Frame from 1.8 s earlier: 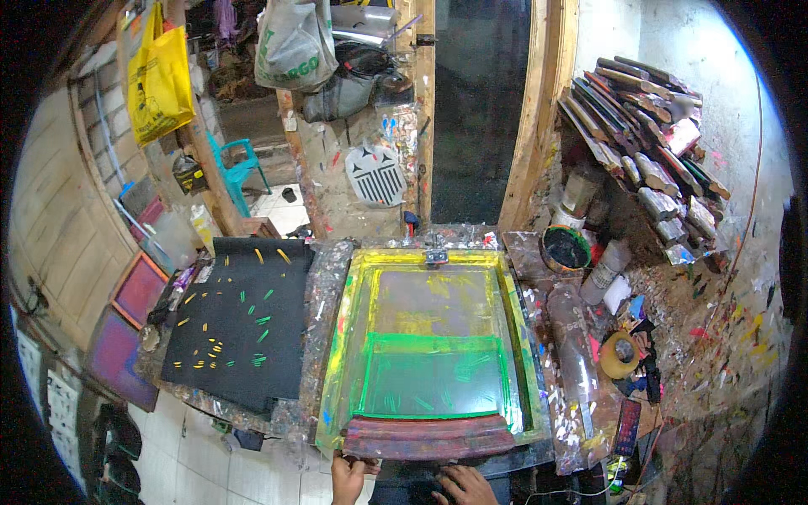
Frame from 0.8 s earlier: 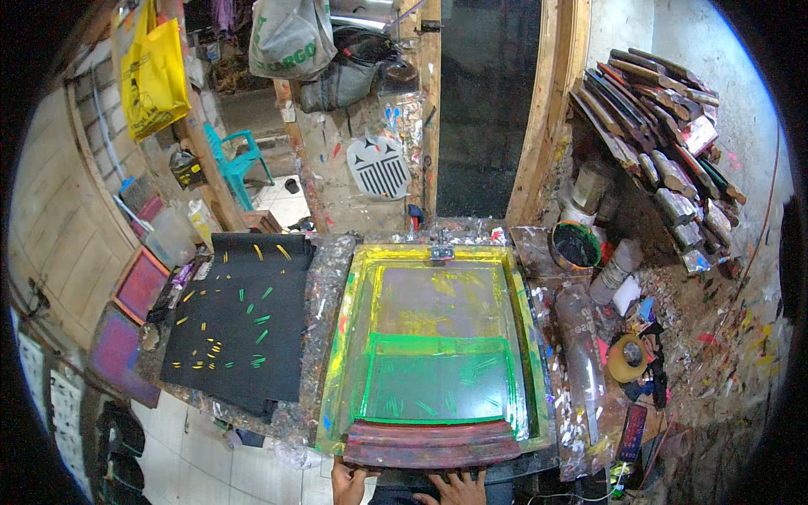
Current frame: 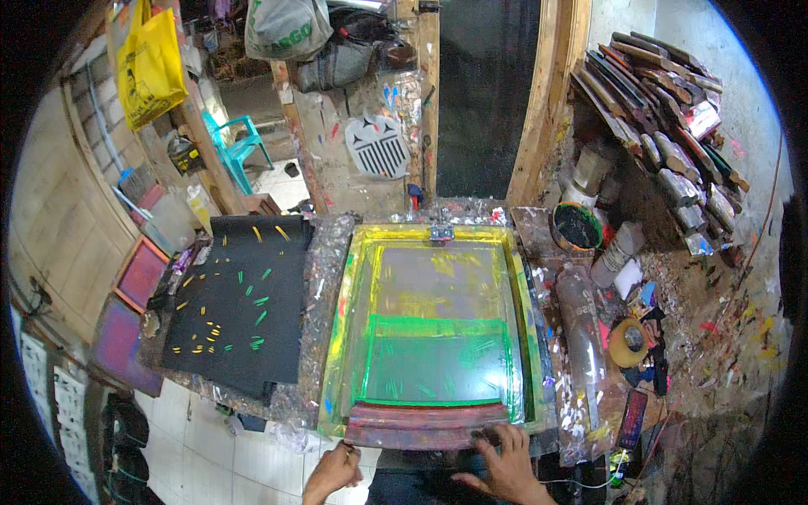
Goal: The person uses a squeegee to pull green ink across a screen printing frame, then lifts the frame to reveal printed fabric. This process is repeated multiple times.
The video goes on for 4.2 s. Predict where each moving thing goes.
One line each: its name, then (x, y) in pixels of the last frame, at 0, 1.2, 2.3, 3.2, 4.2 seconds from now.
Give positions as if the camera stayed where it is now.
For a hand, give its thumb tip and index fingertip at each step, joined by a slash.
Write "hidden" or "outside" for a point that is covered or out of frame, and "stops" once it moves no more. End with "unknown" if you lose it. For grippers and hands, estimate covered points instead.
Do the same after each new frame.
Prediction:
wooden squeegee: (427, 425) (438, 333) (436, 357) (420, 427) (414, 118)
screen printing frame: (436, 331) (436, 331) (436, 331) (436, 332) (424, 179)
black printed fabric sheet: (429, 465) hidden hidden hidden (436, 347)
left hand: (361, 449)/(356, 456) (388, 348)/(380, 327) (394, 366)/(369, 349) (365, 440)/(319, 393) (379, 299)/(362, 289)
right hand: (463, 472)/(477, 445) (503, 345)/(503, 333) (489, 368)/(503, 356) (494, 428)/(502, 406) (466, 103)/(494, 80)

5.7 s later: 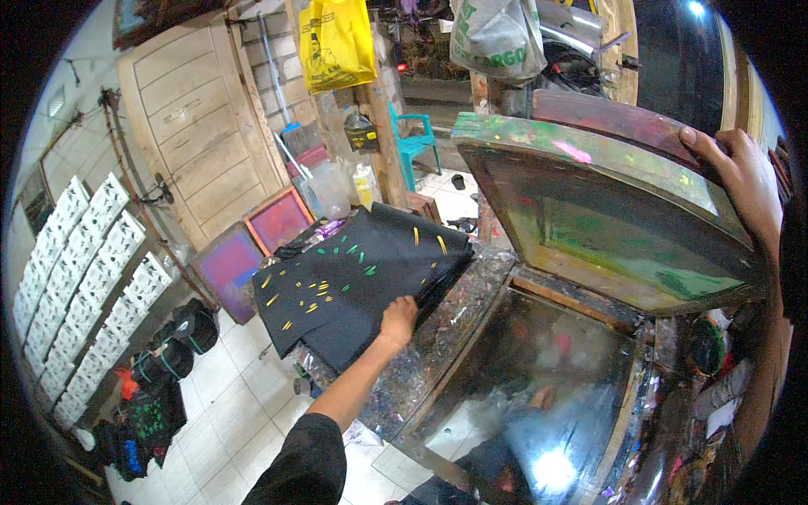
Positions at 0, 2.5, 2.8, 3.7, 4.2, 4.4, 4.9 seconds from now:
wooden squeegee: (621, 126) hidden (608, 119) (504, 465) (489, 480) stops
screen printing frame: (612, 221) (615, 250) (616, 219) (552, 392) (540, 393) stops
black printed fabric sheet: (360, 280) (346, 295) (346, 295) (346, 295) hidden hidden hidden
black printed fabric sheet: hidden (525, 421) (541, 401) (472, 498) (441, 497) stops
left hand: (409, 313)/(406, 305) (427, 397)/(424, 370) (447, 385)/(458, 361) (420, 456)/(419, 422) (413, 463)/(415, 446) stops
right hand: (691, 133)/(722, 165) (672, 133)/(691, 128) (672, 125)/(706, 165) (515, 496)/(561, 493) outside outside/(463, 497) outside/(476, 490)

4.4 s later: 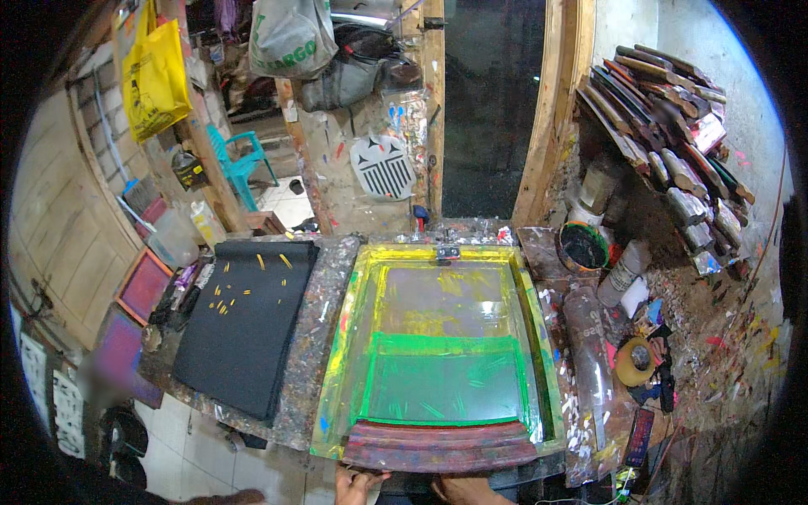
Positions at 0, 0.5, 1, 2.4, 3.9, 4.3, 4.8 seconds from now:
wooden squeegee: (438, 447) (438, 447) (438, 447) (438, 447) (436, 378) (433, 353) (437, 436)
left hand: (365, 464)/(360, 449) (363, 461)/(365, 448) (363, 463)/(370, 453) (355, 468)/(359, 452) (376, 399)/(376, 389) (386, 370)/(375, 355) (394, 445)/(372, 429)
right hand: (429, 488)/(431, 471) (442, 479)/(438, 459) (448, 482)/(441, 464) (453, 490)/(440, 479) (493, 397)/(493, 389) (492, 362)/(494, 351) (505, 440)/(500, 427)

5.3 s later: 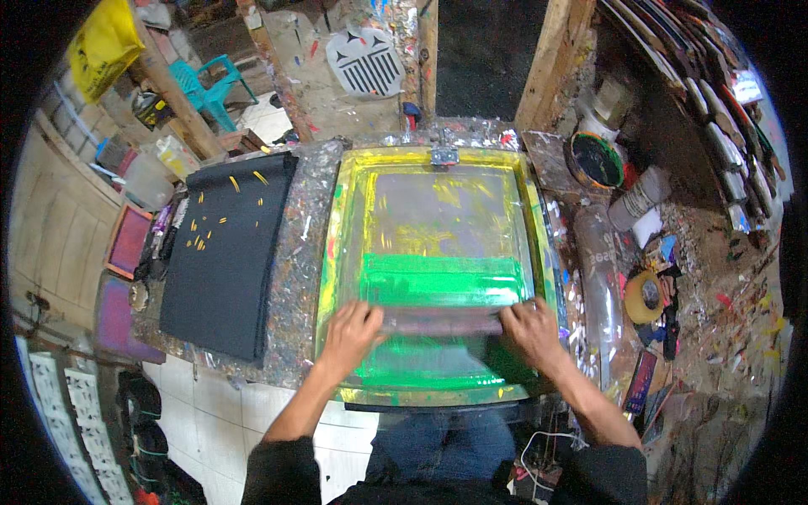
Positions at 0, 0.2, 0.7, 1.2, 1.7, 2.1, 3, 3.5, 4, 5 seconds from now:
wooden squeegee: (442, 321) (439, 303) (442, 349) (421, 376) (415, 312) outside outside (410, 121) (442, 383) (439, 386)
screen printing frame: (439, 269) (439, 269) (439, 269) (440, 273) (441, 244) (410, 96) (432, 77) (442, 184) (441, 268) (440, 269)
black printed fabric sheet: hidden hidden hidden hidden (439, 410) (443, 285) (373, 293) (200, 316) (200, 316) hidden
black printed fabric sheet: hidden hidden hidden hidden hidden hidden (517, 252) (517, 252) (426, 427) (428, 421)
left hand: (385, 330)/(374, 312) (383, 317)/(370, 296) (384, 359)/(372, 342) (366, 402)/(315, 357) (256, 357)/(210, 321) (372, 198)/(365, 180) (214, 226)/(209, 220) (243, 326)/(206, 285) (352, 401)/(340, 381) (360, 418)/(353, 410)
right hand: (506, 318)/(503, 310) (505, 308)/(508, 295) (516, 349)/(511, 337) (484, 389)/(504, 365) (486, 336)/(572, 300) outside/(604, 42) outside (505, 145)/(593, 127) (436, 453)/(445, 428) (482, 424)/(490, 397)

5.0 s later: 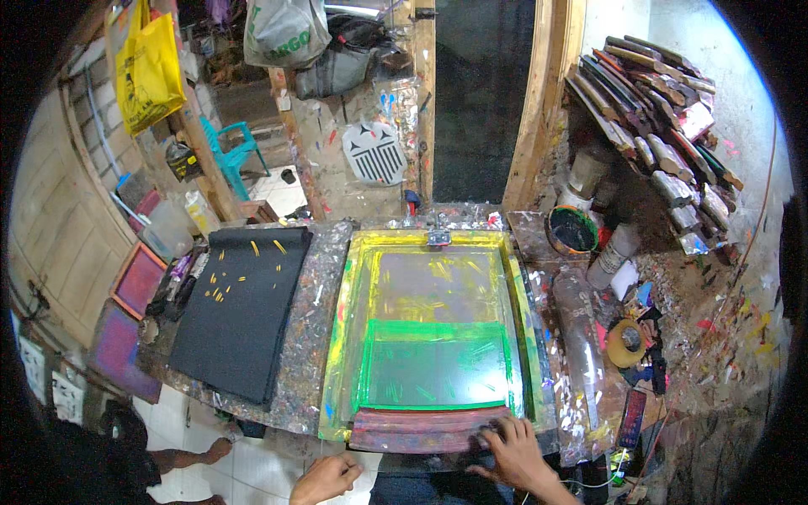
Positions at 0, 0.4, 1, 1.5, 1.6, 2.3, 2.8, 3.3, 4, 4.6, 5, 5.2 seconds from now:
wooden squeegee: (433, 431) (433, 406) (436, 356) (434, 327) (434, 341) (421, 427) (411, 327) (379, 110) (403, 90) (430, 426) stops
screen printing frame: (437, 335) (437, 335) (437, 335) (437, 335) (437, 335) (433, 336) (431, 304) (426, 177) (428, 171) (434, 328) stops
black printed fabric sheet: (423, 463) (423, 463) (423, 463) (423, 463) (423, 463) (423, 463) (423, 463) (432, 359) (293, 346) (242, 341) stops
left hand: (359, 462)/(352, 456) (378, 420)/(368, 403) (387, 373)/(377, 352) (394, 342)/(378, 321) (389, 356)/(377, 333) (366, 449)/(323, 400) (271, 375)/(235, 344) (374, 276)/(370, 260) (162, 297)/(155, 292) (347, 436)/(329, 418) (352, 445)/(345, 433) (353, 449)/(344, 436)
right hand: (475, 465)/(481, 440) (497, 413)/(501, 402) (501, 365)/(497, 355) (492, 338)/(492, 326) (494, 350)/(494, 337) (476, 437)/(492, 413) (466, 341)/(534, 316) (456, 109)/(532, 142) (457, 84)/(534, 120) (451, 454)/(480, 430) (437, 483)/(443, 462) (432, 485)/(438, 461)

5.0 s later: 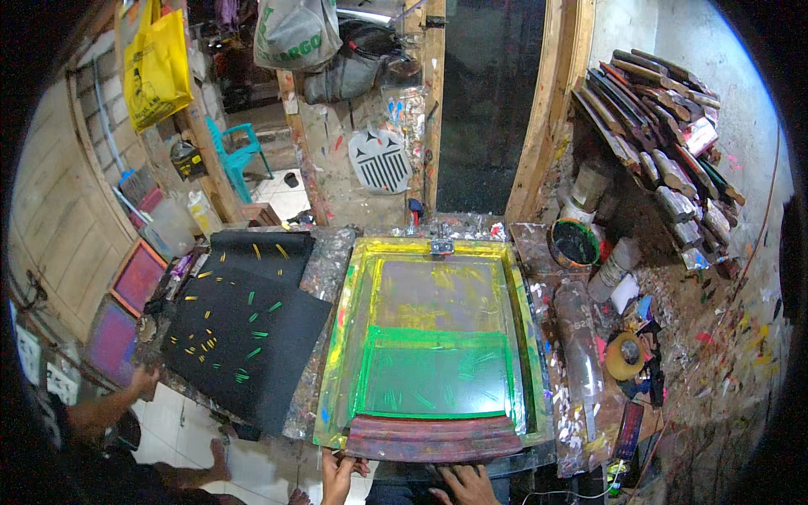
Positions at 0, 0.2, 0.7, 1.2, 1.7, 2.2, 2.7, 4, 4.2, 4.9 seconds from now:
wooden squeegee: (432, 438) (432, 438) (432, 438) (432, 438) (427, 418) (435, 372) (428, 330) (431, 419) (432, 409) (452, 386)
left hand: (349, 452)/(342, 440) (350, 456)/(341, 443) (346, 457)/(337, 445) (341, 450)/(341, 445) (379, 428)/(368, 403) (380, 385)/(382, 371) (389, 343)/(374, 325) (392, 426)/(366, 407) (397, 423)/(371, 404) (405, 400)/(387, 385)
right hand: (434, 492)/(441, 471) (429, 494)/(436, 470) (407, 487)/(423, 468) (414, 496)/(423, 475) (481, 429)/(487, 411) (489, 384)/(492, 375) (468, 341)/(488, 327) (472, 428)/(498, 411) (473, 425)/(501, 407) (498, 378)/(501, 363)

